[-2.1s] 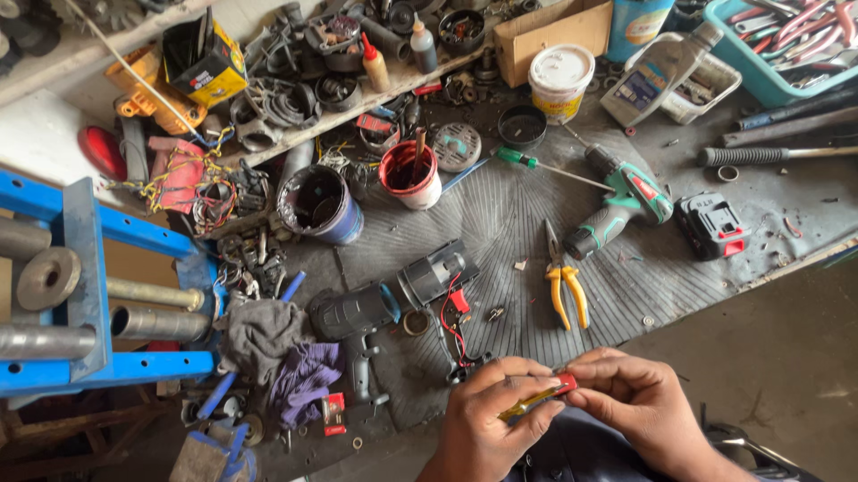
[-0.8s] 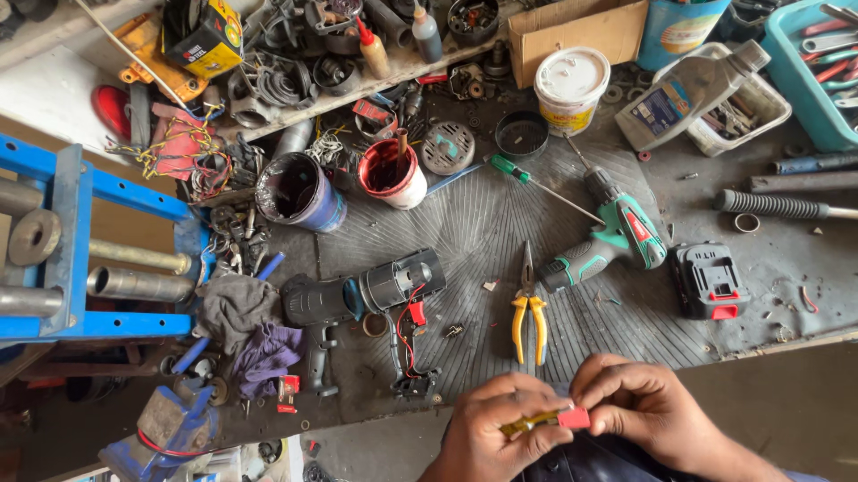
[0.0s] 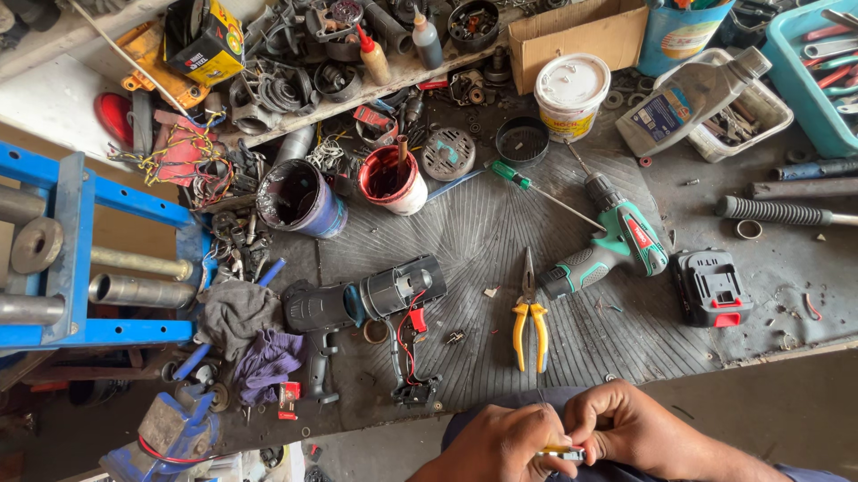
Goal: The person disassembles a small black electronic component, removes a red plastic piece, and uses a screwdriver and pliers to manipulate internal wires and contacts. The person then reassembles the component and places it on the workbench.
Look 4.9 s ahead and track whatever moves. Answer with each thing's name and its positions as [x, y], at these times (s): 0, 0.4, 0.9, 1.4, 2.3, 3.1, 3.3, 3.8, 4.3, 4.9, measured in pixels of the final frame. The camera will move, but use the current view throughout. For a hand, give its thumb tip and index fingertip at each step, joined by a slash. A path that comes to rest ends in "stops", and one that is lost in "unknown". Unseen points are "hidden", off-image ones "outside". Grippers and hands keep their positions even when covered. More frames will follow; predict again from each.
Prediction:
small black switch component: [571, 455] [567, 441] [565, 438] [576, 400] [588, 415] [580, 421] [581, 418] [578, 417] [572, 430] [572, 401]
red plastic switch cover: [576, 447] [573, 432] hidden hidden [595, 414] [584, 419] [586, 415] [582, 416] [577, 427] [575, 397]
small yellow screwdriver: [554, 449] [553, 433] [554, 427] [555, 403] [570, 423] [560, 423] [561, 422] [558, 423] [552, 436] [538, 412]
left hand: [573, 476]/[555, 443] [564, 449]/[537, 433] [570, 445]/[534, 430] [586, 422]/[568, 388] [542, 443]/[558, 410] [536, 451]/[546, 412] [537, 450]/[547, 414] [535, 451]/[546, 416] [541, 445]/[542, 432] [538, 422]/[531, 433]
right hand: [572, 450]/[583, 451] [574, 446]/[582, 441] [575, 443]/[580, 439] [589, 399]/[567, 394] [599, 426]/[584, 409] [586, 436]/[570, 410] [589, 429]/[570, 407] [584, 430]/[568, 411] [582, 440]/[562, 423] [581, 417]/[563, 390]

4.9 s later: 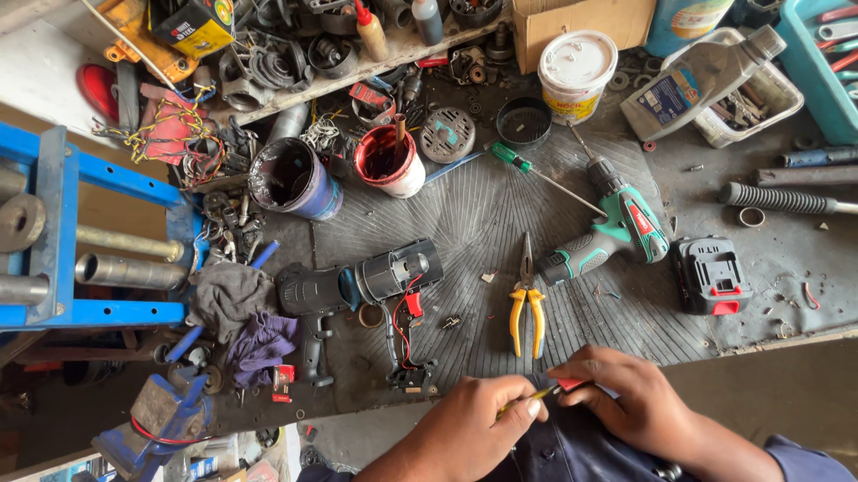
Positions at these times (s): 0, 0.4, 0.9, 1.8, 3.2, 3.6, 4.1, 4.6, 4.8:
small black switch component: [567, 387] [557, 411] [557, 391] [568, 339] [513, 389] [497, 409] [494, 399] [495, 400] [488, 410]
red plastic switch cover: [570, 383] [560, 408] [560, 388] [570, 334] [513, 384] [499, 406] [497, 395] [498, 396] [491, 406]
small yellow screwdriver: [534, 398] [539, 415] [537, 398] [545, 363] [477, 407] [442, 433] [437, 426] [435, 435] [435, 440]
left hand: [533, 408]/[526, 418] [533, 424]/[506, 430] [530, 414]/[507, 416] [541, 375]/[528, 383] [465, 412]/[456, 442] [436, 442]/[425, 444] [427, 440]/[415, 445] [427, 444]/[424, 456] [424, 457]/[424, 449]
right hand: [576, 403]/[558, 376] [571, 422]/[552, 396] [562, 406]/[546, 384] [585, 338]/[558, 314] [520, 396]/[510, 368] [505, 421]/[497, 393] [506, 407]/[492, 374] [506, 406]/[494, 378] [498, 416]/[488, 388]

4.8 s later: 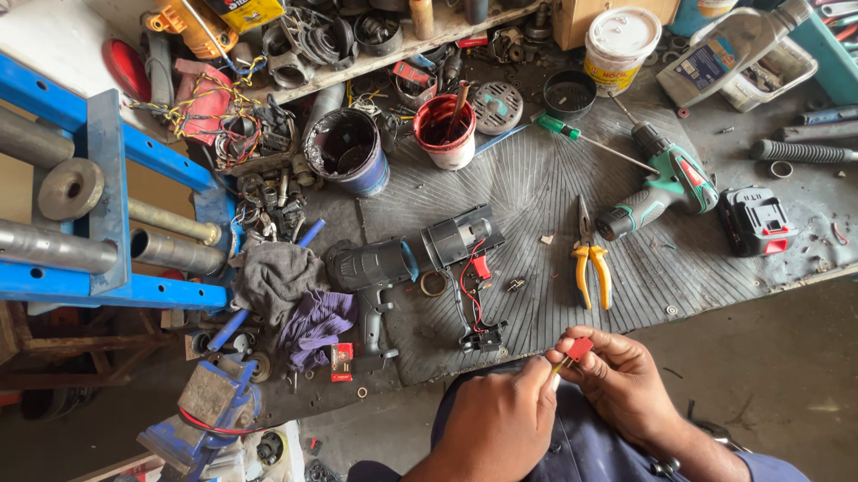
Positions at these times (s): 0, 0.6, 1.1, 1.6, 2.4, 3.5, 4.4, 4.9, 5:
small black switch component: [576, 353] [580, 361] [584, 351] [595, 336] [597, 329] [655, 306] [634, 284] [627, 313] [626, 312]
red plastic switch cover: [579, 349] [584, 357] [586, 346] [597, 331] [600, 330] hidden hidden hidden hidden
small yellow screwdriver: [558, 368] [561, 372] [572, 369] [536, 341] [571, 325] [658, 292] [606, 284] [598, 297] [596, 301]
left hand: [553, 384]/[544, 380] [554, 389]/[543, 385] [568, 387]/[553, 365] [558, 343]/[547, 333] [594, 323]/[582, 314] [645, 292]/[654, 283] [632, 286]/[620, 269] [620, 298]/[620, 290] [616, 303]/[615, 296]
right hand: [588, 357]/[572, 334] [588, 366]/[574, 350] [601, 351]/[579, 333] [611, 337]/[587, 316] [612, 340]/[605, 319] [658, 323]/[635, 308] [635, 301]/[629, 271] [632, 336]/[631, 312] [633, 330]/[632, 309]

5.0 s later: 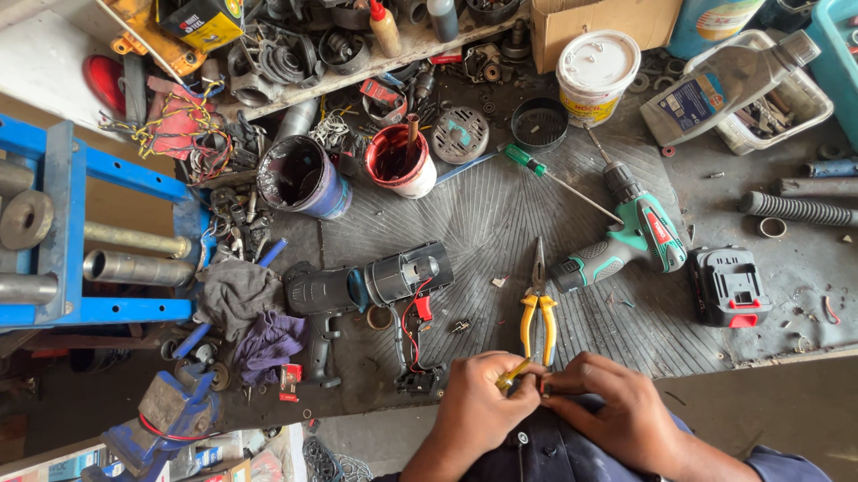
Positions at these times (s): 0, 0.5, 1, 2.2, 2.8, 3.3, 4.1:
small black switch component: [546, 388] [549, 380] [547, 385] [574, 364] [572, 361] [570, 365] [581, 391]
small yellow screwdriver: [513, 374] [518, 382] [523, 388] [551, 397] [552, 402] [536, 386] [499, 298]
left hand: [533, 380]/[536, 370] [544, 392]/[540, 370] [542, 392]/[537, 380] [559, 398]/[559, 361] [562, 395]/[556, 358] [557, 384]/[554, 356] [502, 299]/[501, 281]
right hand: [554, 406]/[554, 384] [556, 400]/[552, 369] [556, 403]/[553, 376] [578, 376]/[566, 345] [577, 372]/[559, 349] [579, 375]/[562, 345] [592, 413]/[592, 383]

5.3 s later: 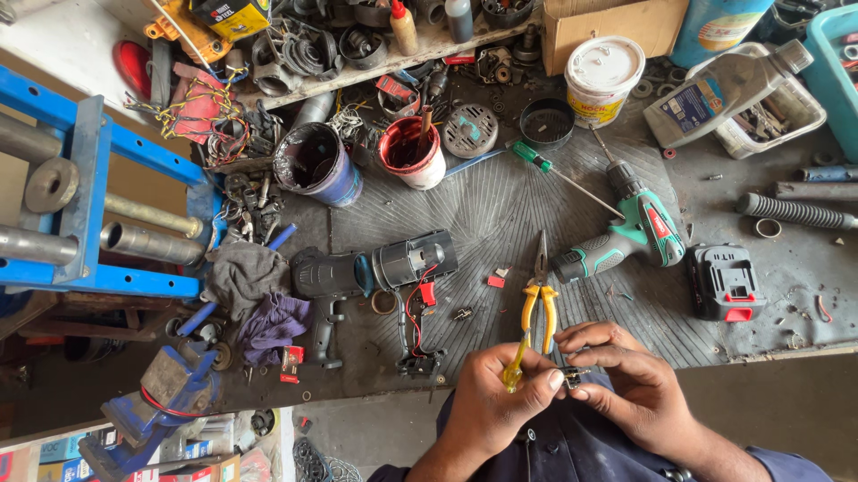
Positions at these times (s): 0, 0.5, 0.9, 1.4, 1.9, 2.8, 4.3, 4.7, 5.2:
small black switch component: [572, 376] [544, 408] [468, 442] outside [435, 477] [508, 391] [511, 368] [511, 358] [510, 360]
small yellow screwdriver: [516, 363] [491, 390] [406, 445] outside [372, 477] [452, 398] [455, 353] stops
left hand: [554, 378]/[553, 381] [527, 408]/[525, 411] [452, 460]/[448, 422] outside outside/[409, 463] [496, 406]/[485, 379] [490, 363]/[483, 327] [494, 366]/[487, 333] [490, 360]/[485, 334]
right hand: [575, 398]/[567, 365] [540, 428]/[538, 396] [473, 465]/[472, 430] outside/[426, 474] outside/[444, 457] [519, 413]/[510, 378] [529, 370]/[523, 364] [532, 364]/[519, 337] [526, 368]/[513, 349]

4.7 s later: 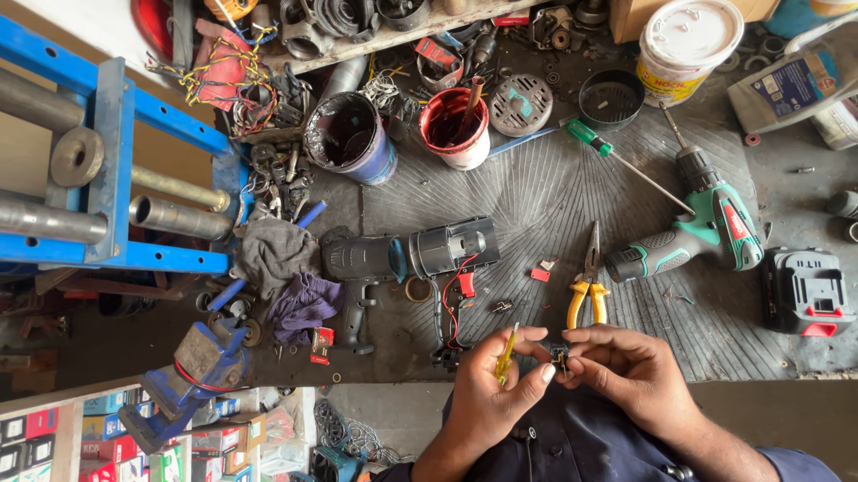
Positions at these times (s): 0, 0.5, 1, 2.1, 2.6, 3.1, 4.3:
small black switch component: [559, 359] [558, 361] [557, 357] [558, 363] [560, 362] [557, 361] [533, 341]
small yellow screwdriver: [507, 355] [505, 353] [513, 367] [527, 377] [531, 376] [525, 370] [385, 316]
left hand: [548, 372]/[539, 334] [543, 366]/[536, 335] [547, 372]/[538, 336] [561, 378]/[558, 346] [561, 382]/[561, 346] [558, 378]/[555, 343] [393, 347]/[390, 328]
right hand: [583, 367]/[569, 337] [576, 371]/[562, 349] [578, 369]/[567, 349] [581, 374]/[573, 349] [577, 376]/[578, 361] [578, 377]/[572, 354] [533, 356]/[531, 333]

